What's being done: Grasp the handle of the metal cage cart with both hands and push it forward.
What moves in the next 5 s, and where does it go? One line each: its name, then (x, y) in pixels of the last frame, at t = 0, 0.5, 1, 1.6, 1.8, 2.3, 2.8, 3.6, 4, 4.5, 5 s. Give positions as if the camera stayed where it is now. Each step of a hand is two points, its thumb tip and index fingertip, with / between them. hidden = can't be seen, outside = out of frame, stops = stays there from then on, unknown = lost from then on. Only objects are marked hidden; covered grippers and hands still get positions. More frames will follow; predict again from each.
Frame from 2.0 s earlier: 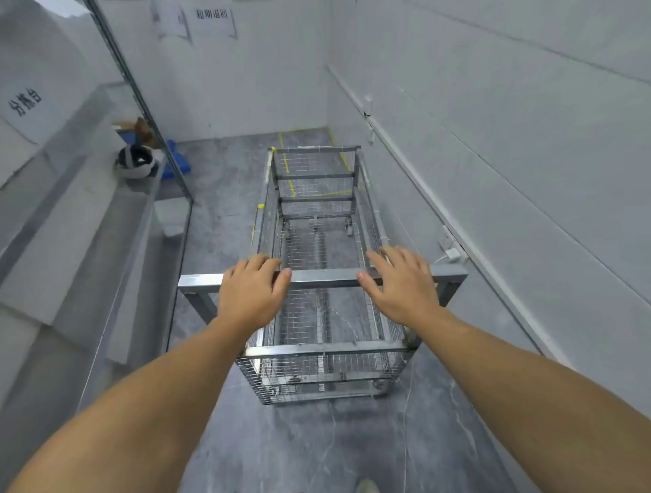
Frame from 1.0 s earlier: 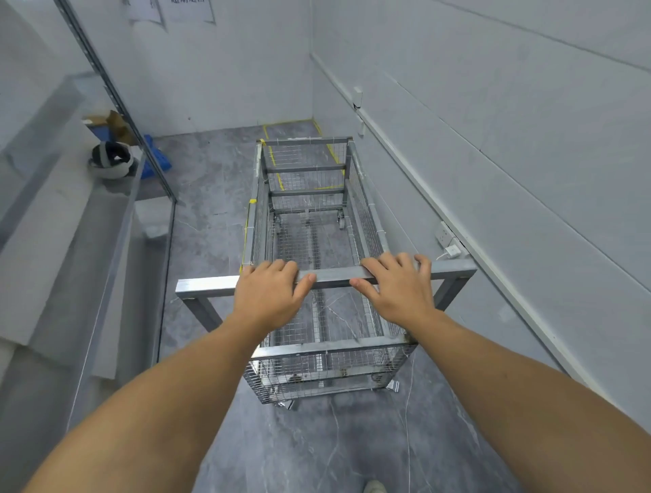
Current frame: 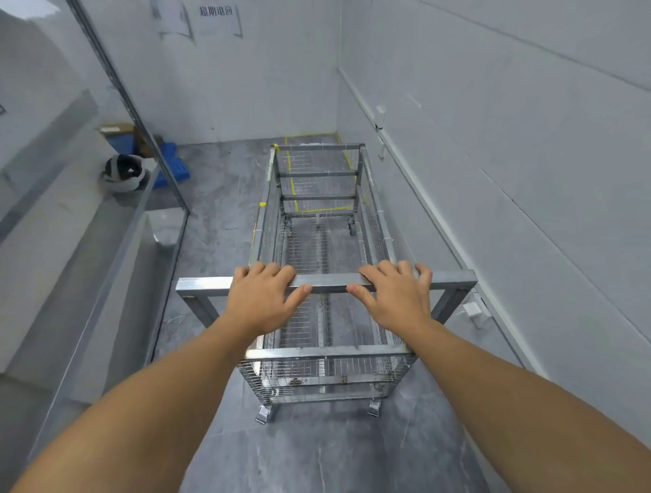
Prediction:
metal cage cart: (322, 274) (323, 220) (301, 164) (313, 126) (317, 116) (311, 95) (308, 80) (313, 67) (309, 62) (313, 59) (318, 58)
left hand: (307, 285)/(289, 284) (305, 223)/(287, 229) (287, 165)/(274, 172) (301, 125)/(289, 133) (305, 115)/(295, 123) (307, 93)/(297, 103) (304, 79)/(294, 87) (307, 65)/(298, 74) (308, 61)/(300, 69) (310, 57)/(301, 67) (311, 55)/(303, 66)
right hand: (350, 281)/(362, 279) (342, 223)/(353, 224) (317, 166)/(327, 170) (327, 127)/(334, 133) (330, 116)/(336, 122) (329, 93)/(335, 101) (323, 79)/(332, 88) (325, 67)/(331, 74) (325, 61)/(331, 69) (326, 58)/(332, 66) (327, 56)/(332, 64)

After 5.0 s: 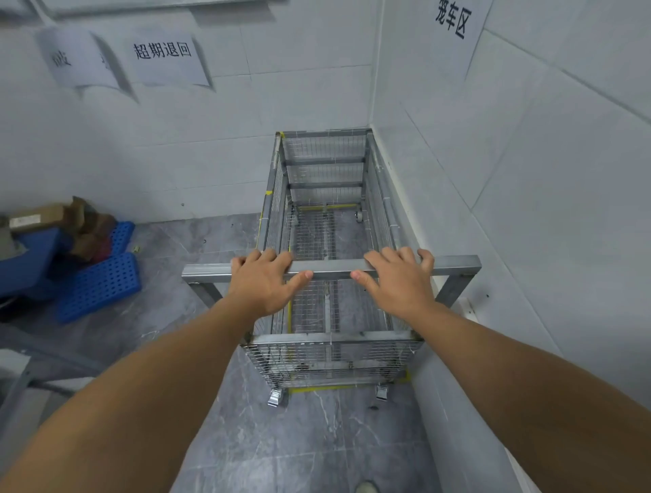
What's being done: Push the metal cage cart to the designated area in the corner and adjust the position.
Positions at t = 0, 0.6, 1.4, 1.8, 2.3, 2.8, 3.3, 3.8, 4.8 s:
metal cage cart: (329, 261) (325, 262) (317, 263) (318, 263) (326, 263) (320, 263) stops

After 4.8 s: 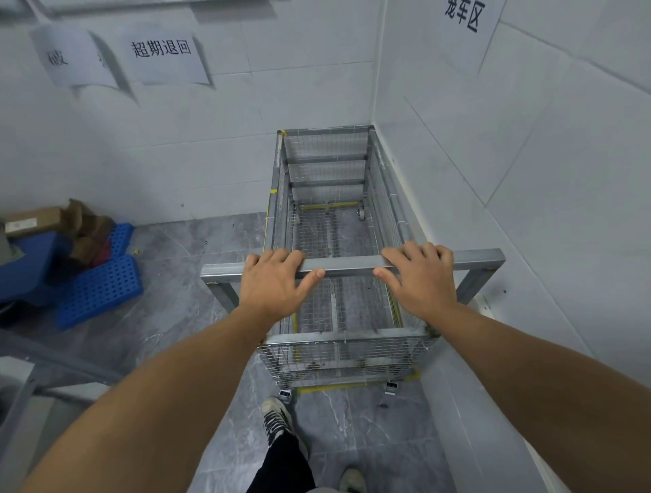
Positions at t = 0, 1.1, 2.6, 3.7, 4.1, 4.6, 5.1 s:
metal cage cart: (337, 260) (328, 261) (365, 236) (368, 229) (376, 229) stops
left hand: (321, 267)/(300, 267) (290, 270)/(275, 262) (330, 244)/(305, 248) (357, 236)/(343, 217) (357, 234)/(338, 214) stops
right hand: (380, 265)/(389, 260) (375, 268)/(380, 249) (405, 236)/(408, 231) (417, 230)/(418, 218) stops

